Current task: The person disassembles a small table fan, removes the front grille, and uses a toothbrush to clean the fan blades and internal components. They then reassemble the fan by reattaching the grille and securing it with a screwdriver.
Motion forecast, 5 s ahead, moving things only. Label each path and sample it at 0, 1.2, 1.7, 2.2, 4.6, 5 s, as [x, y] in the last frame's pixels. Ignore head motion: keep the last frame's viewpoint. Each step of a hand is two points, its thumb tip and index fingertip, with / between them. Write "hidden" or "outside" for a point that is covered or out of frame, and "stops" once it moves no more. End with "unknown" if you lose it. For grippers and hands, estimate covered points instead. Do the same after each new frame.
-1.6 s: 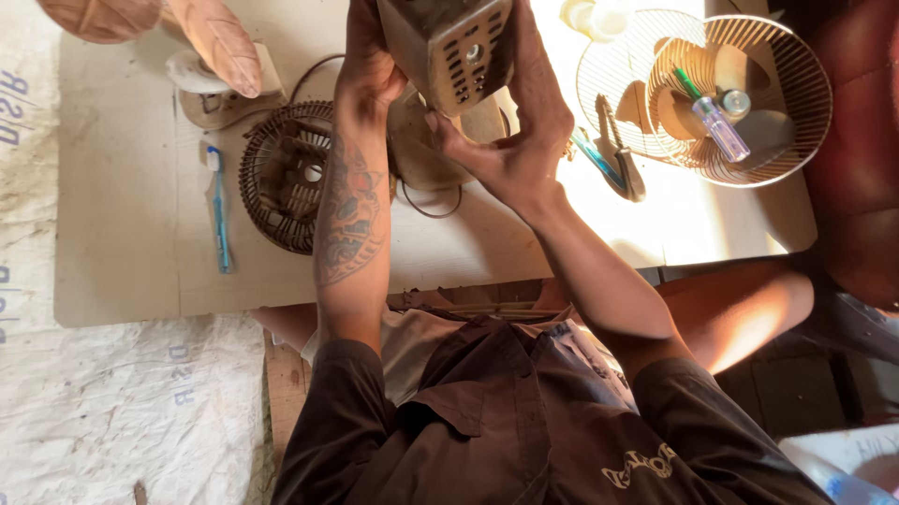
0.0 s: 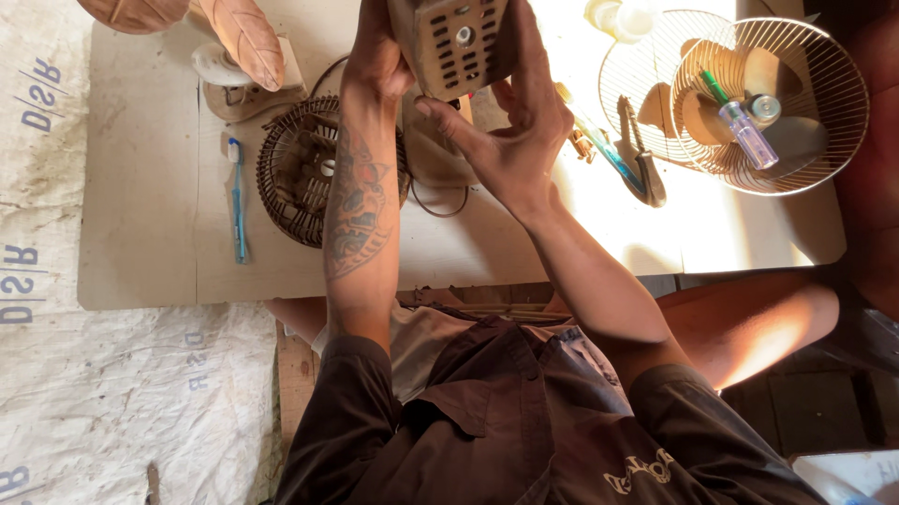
right hand: [426, 106]/[522, 8] [421, 88]/outside [422, 83]/[468, 17] [431, 77]/[478, 14] [588, 144]/[595, 134] [579, 136]/[586, 131]

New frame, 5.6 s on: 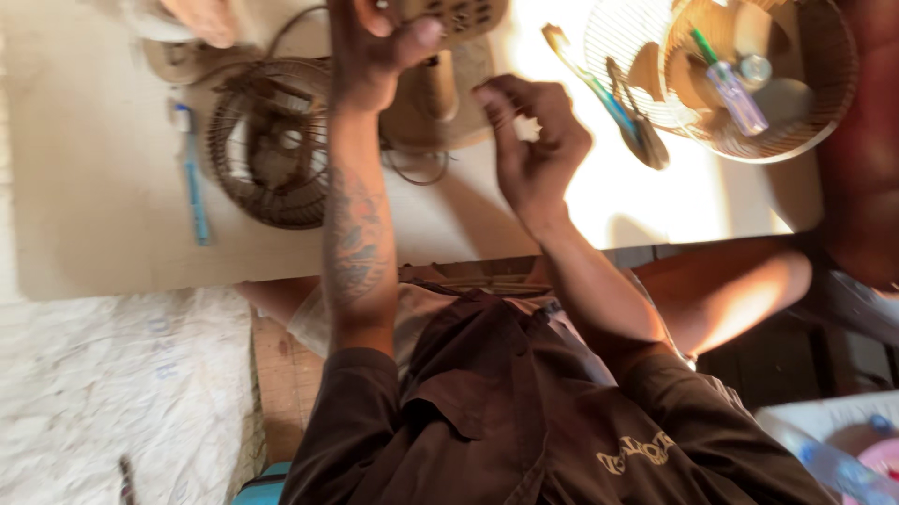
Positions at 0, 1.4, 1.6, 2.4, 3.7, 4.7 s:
beige table fan body with vented motor housing: hidden [435, 30] [432, 29] [437, 30] [421, 19] [440, 11]
right hand: [479, 94]/[484, 88] [478, 12]/[479, 9] [478, 9]/[481, 4] [492, 9]/outside outside outside

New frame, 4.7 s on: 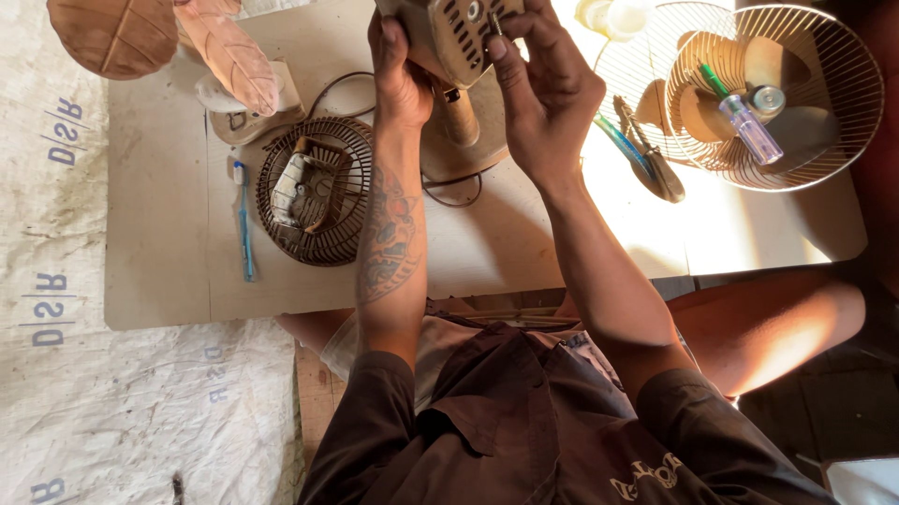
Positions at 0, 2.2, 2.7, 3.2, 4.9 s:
left hand: [389, 39]/outside [471, 73]/outside [440, 59]/outside [436, 56]/outside [434, 34]/outside
right hand: [495, 47]/[499, 27] [508, 34]/[506, 23] [494, 45]/[492, 27] [490, 32]/[488, 22] [495, 3]/outside

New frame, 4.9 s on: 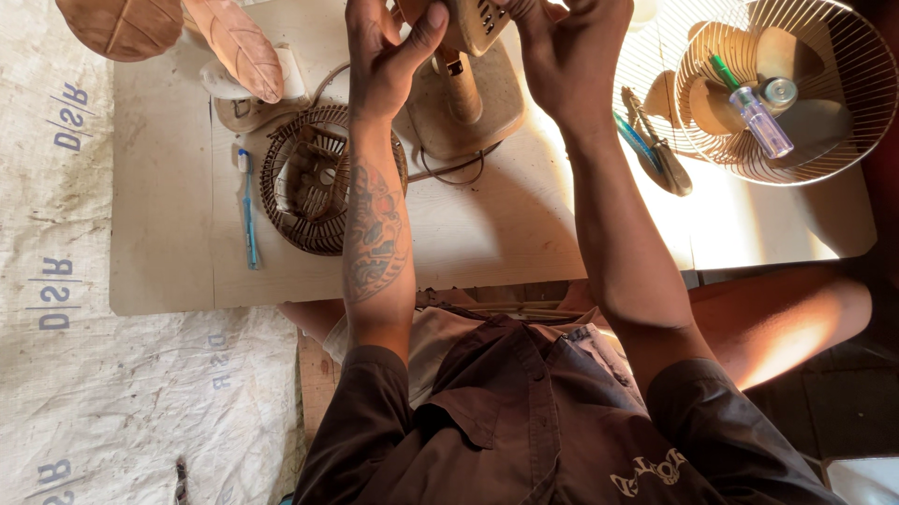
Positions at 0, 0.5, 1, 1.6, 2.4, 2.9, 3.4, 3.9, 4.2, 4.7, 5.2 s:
left hand: [441, 19]/outside [425, 13]/outside [471, 56]/outside [486, 74]/outside [473, 47]/outside [468, 46]/outside [492, 59]/outside [474, 35]/outside [463, 36]/outside [465, 36]/outside [469, 41]/outside

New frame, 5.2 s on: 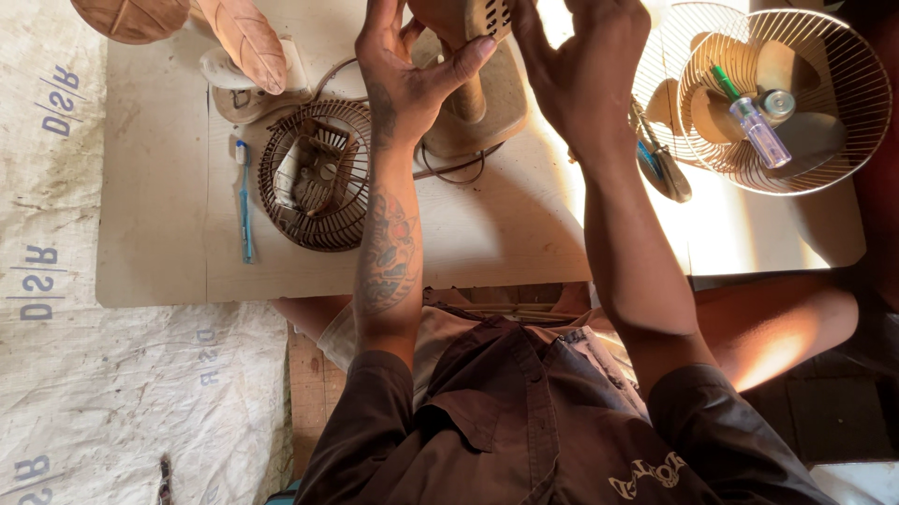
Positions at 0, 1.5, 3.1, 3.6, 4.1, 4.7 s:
beige table fan body with vented motor housing: [466, 39] [465, 38] [470, 59] hidden hidden [457, 73]
black-handled screwdriver: [663, 157] [663, 157] [663, 157] [663, 157] [649, 145] [613, 137]
right hand: [517, 2]/outside outside [518, 22]/[499, 13] [540, 74]/[544, 51] [653, 174]/[648, 152] [631, 176]/[628, 143]

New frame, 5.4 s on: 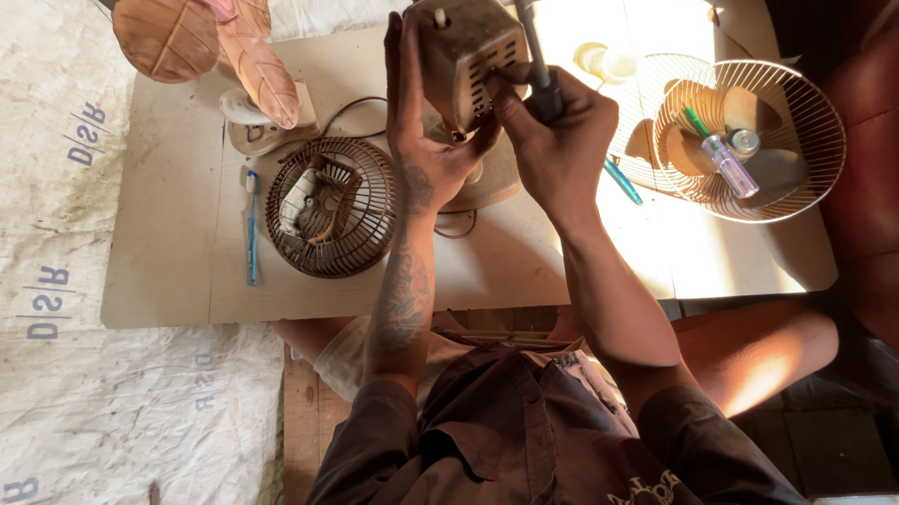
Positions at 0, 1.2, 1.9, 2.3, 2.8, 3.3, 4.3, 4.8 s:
beige table fan body with vented motor housing: [464, 101] [465, 108] [466, 109] [463, 109] [475, 107] [483, 106] [463, 108] [468, 107]
black-handled screwdriver: [539, 73] [527, 70] [531, 57] [505, 68] [562, 129] [551, 77] [497, 62] [514, 60]
left hand: [503, 115]/[409, 33] [505, 110]/[436, 32] [511, 118]/[446, 41] [508, 117]/[438, 37] [507, 116]/[438, 42] [516, 115]/[446, 38] [504, 105]/[426, 35] [507, 117]/[426, 38]
right hand: [496, 80]/[499, 71] [517, 77]/[522, 57] [516, 79]/[516, 75] [504, 87]/[518, 75] [573, 147]/[564, 140] [523, 90]/[521, 87] [509, 78]/[513, 57] [522, 78]/[521, 58]

